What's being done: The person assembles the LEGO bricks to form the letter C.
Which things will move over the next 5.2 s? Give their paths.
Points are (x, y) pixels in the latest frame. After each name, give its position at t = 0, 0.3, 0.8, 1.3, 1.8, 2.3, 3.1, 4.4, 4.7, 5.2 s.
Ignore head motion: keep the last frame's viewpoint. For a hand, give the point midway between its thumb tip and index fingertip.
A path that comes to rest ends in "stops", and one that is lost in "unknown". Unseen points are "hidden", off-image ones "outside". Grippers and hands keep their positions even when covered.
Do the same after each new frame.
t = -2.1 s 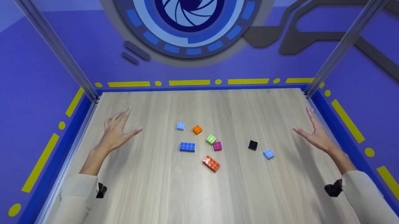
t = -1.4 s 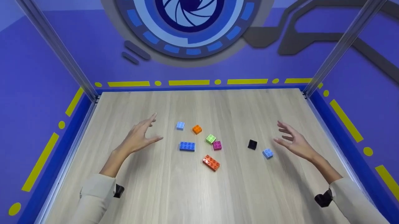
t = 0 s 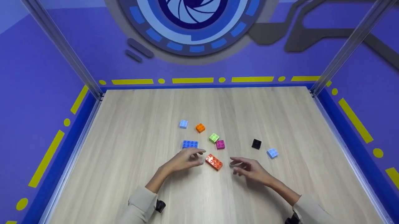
light blue 2x2 LEGO brick: (272, 153) (272, 153) (272, 153) (272, 153) (272, 153) (272, 153) hidden (272, 153) (272, 153) (263, 154)
right hand: (235, 166) (231, 166) (223, 167) (222, 166) (223, 163) (224, 161) (256, 145) (273, 154) (272, 154) (264, 155)

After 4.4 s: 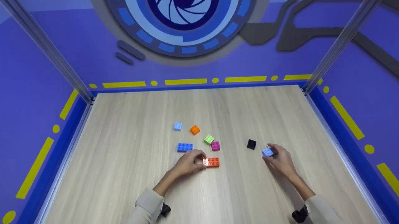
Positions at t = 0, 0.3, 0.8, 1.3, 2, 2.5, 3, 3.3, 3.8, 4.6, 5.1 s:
light blue 2x2 LEGO brick: (267, 152) (267, 153) (258, 154) (243, 155) (228, 154) (225, 159) (224, 157) (223, 160) stops
right hand: (268, 153) (268, 154) (259, 156) (245, 156) (230, 157) (226, 162) (225, 159) (224, 162) (222, 163) stops

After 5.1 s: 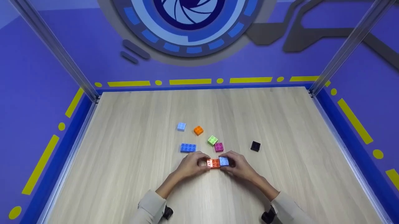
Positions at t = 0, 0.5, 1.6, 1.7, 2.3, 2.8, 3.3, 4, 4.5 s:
light blue 2x2 LEGO brick: (181, 126) (181, 126) (182, 126) (182, 126) (182, 130) (183, 129) (187, 132) (198, 142) (203, 152)
left hand: (212, 165) (200, 145) (186, 128) (186, 129) (185, 133) (186, 132) (190, 135) (202, 144) (207, 155)

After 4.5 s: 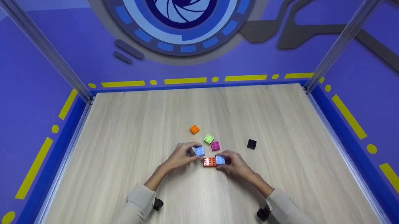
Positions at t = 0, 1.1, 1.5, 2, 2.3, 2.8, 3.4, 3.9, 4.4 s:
light blue 2x2 LEGO brick: (199, 151) (203, 160) stops
left hand: (203, 154) (207, 162) (207, 163) (208, 163) (208, 163) (201, 141) (196, 131) stops

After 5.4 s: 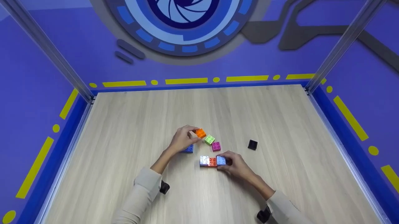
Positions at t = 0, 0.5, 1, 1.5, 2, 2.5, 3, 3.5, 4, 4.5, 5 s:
orange 2x2 LEGO brick: (201, 133) (207, 141) (205, 152) (203, 158) stops
left hand: (202, 136) (209, 145) (206, 155) (204, 160) (207, 161) (207, 161) (208, 162) (207, 162) (208, 162) (209, 150) (211, 142)

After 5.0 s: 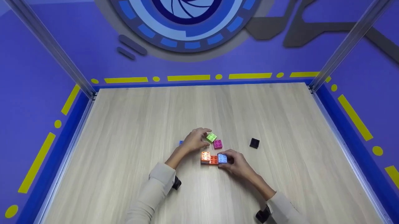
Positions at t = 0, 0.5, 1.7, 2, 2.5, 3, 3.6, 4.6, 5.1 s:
lime green 2x2 LEGO brick: (211, 137) (212, 138) (206, 137) (204, 138) (206, 144) (205, 151) (205, 154) stops
left hand: (212, 140) (215, 142) (209, 140) (208, 141) (209, 147) (208, 154) (209, 157) stops

